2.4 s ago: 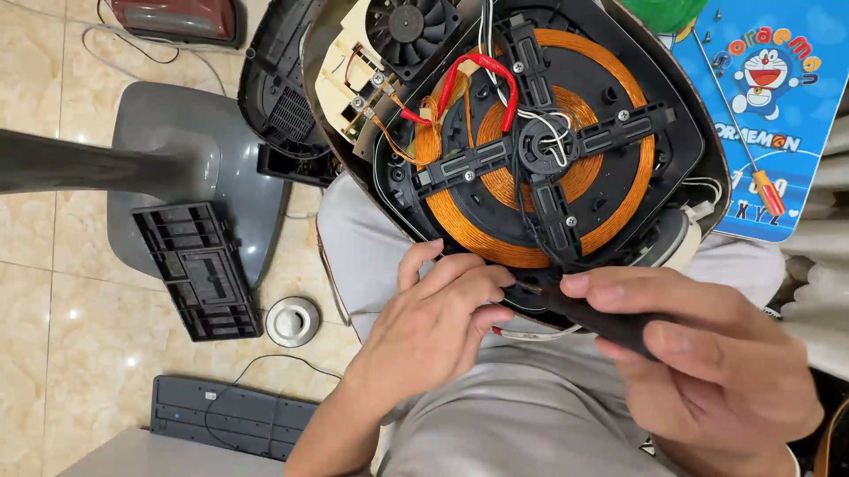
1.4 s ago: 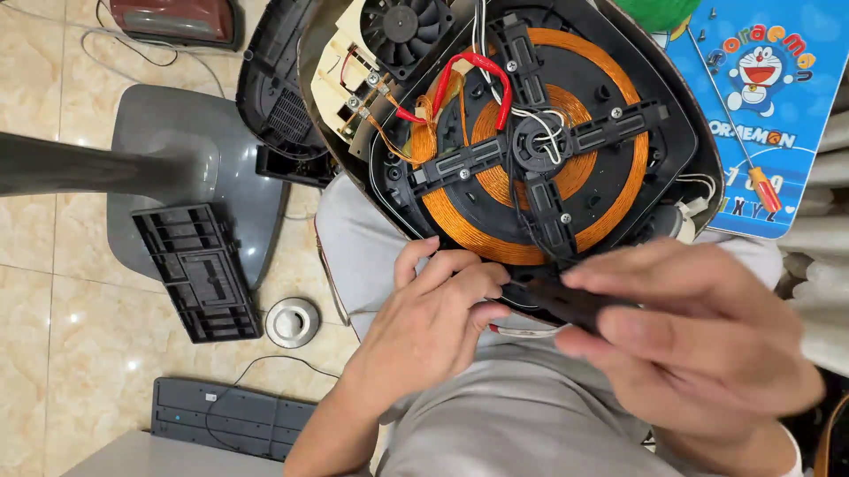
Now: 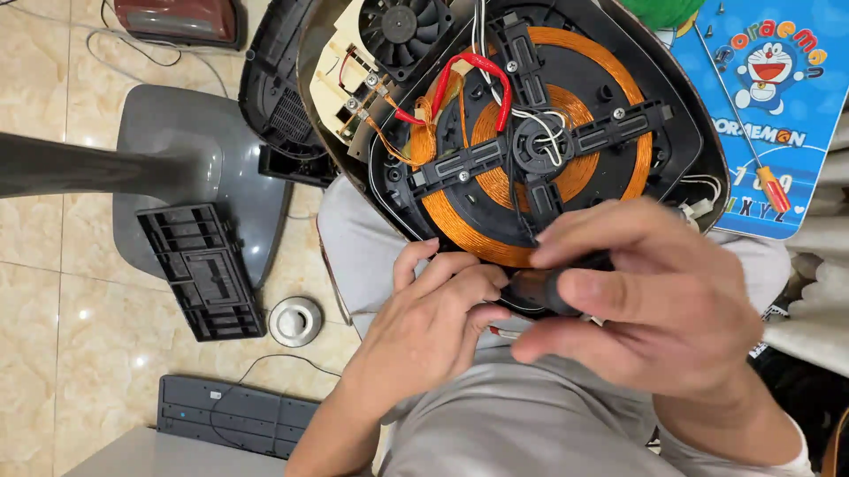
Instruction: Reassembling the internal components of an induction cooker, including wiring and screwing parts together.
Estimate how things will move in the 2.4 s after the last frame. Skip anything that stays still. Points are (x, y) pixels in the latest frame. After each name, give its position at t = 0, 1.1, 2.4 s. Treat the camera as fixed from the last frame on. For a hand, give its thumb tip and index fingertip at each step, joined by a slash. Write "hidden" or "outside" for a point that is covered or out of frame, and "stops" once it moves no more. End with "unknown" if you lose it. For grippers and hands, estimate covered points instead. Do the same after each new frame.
black-handled screwdriver: (550, 288) (526, 286) (530, 279)
right hand: (523, 327)/(566, 285) (526, 307)/(547, 274) (522, 305)/(547, 274)

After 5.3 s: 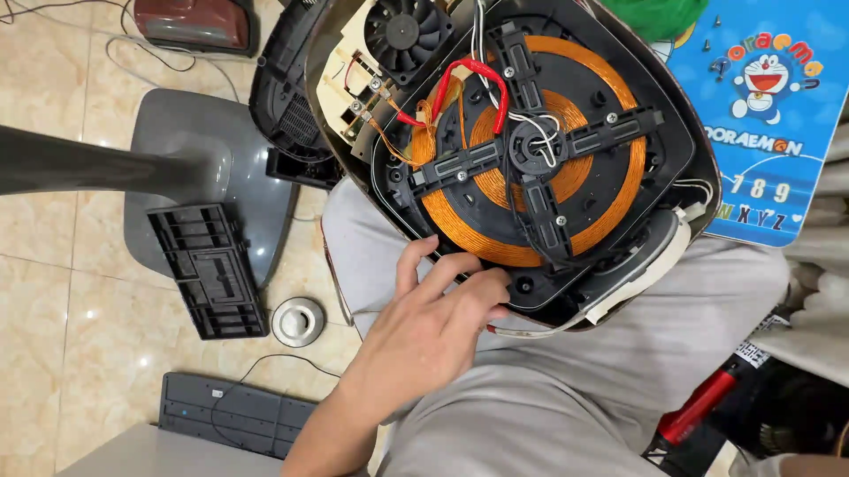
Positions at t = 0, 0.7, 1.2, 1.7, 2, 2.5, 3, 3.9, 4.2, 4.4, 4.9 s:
black-handled screwdriver: hidden hidden (751, 361) (724, 362) (739, 378) (724, 401) (724, 392) (764, 407) (753, 431) (697, 411) (681, 411)
long orange-handled screwdriver: hidden hidden (730, 381) (696, 396) (718, 408) (732, 434) (713, 429) (729, 364) (721, 390) (688, 430) (656, 441)
opened induction cooker with copper coil: (527, 148) (523, 156) (520, 157) (519, 154) (523, 158) (518, 153) (523, 155) (521, 162) stops
left hand: (500, 306)/(497, 292) (503, 315)/(524, 286) (513, 321)/(504, 289) (509, 318)/(499, 286) (511, 316)/(502, 288) (507, 311)/(502, 292) (511, 320)/(498, 303) (504, 316)/(496, 298) (503, 318)/(494, 299) (504, 314)/(494, 296) (501, 313)/(498, 292)

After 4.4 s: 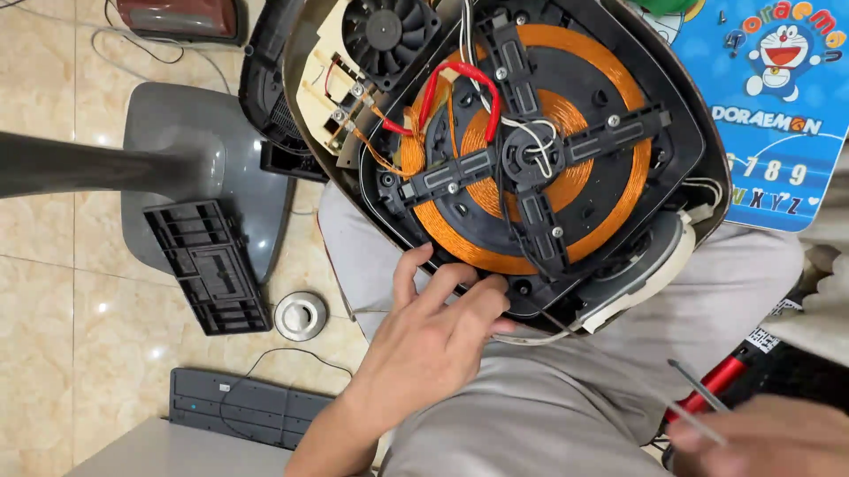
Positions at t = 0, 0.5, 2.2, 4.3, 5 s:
black-handled screwdriver: (716, 404) (699, 400) (793, 307) (782, 352) (608, 315)
long orange-handled screwdriver: (710, 432) (675, 435) (808, 261) (759, 132) (759, 132)
opened induction cooker with copper coil: (519, 158) (519, 155) (519, 144) (525, 141) (529, 141)
right hand: (707, 476)/(696, 457) (707, 447)/(675, 428) (759, 228)/(770, 230) (726, 427)/(714, 342) (597, 363)/(642, 321)

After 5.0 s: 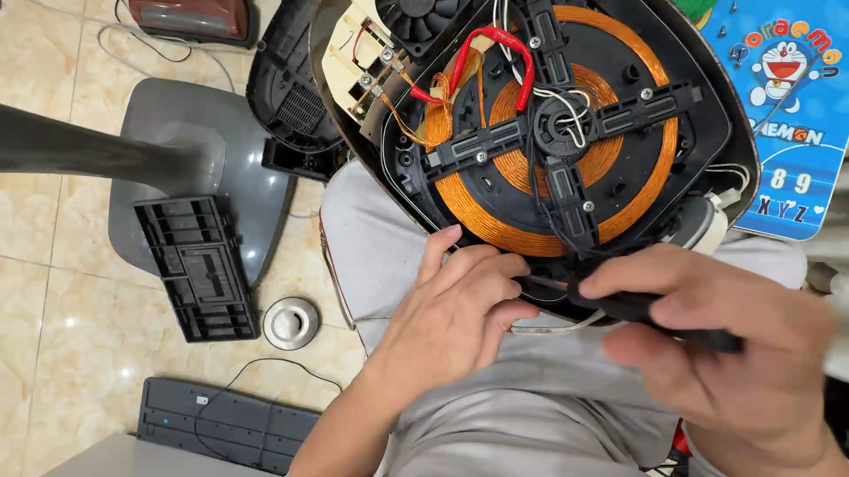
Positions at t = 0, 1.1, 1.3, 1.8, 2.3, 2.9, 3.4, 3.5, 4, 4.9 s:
black-handled screwdriver: (624, 306) (579, 315) (585, 311) (597, 308) (592, 322) (578, 306) (558, 322) (555, 309) (578, 311) (560, 323)
opened induction cooker with copper coil: (548, 129) (551, 131) (545, 131) (545, 128) (541, 124) (541, 124) (538, 126) (537, 126) (532, 116) (512, 102)
left hand: (529, 309)/(512, 297) (532, 314)/(518, 290) (530, 311)/(511, 297) (528, 305)/(510, 290) (525, 300)/(509, 287) (519, 297)/(511, 283) (519, 296)/(506, 282) (514, 298)/(507, 280) (501, 293)/(495, 277) (489, 299)/(483, 277)
right hand: (609, 356)/(660, 311) (572, 345)/(606, 344) (558, 346)/(594, 326) (576, 349)/(633, 329) (575, 353)/(621, 336) (527, 329)/(582, 326) (542, 344)/(577, 335) (545, 333)/(565, 308) (553, 356)/(563, 346) (538, 339)/(559, 303)

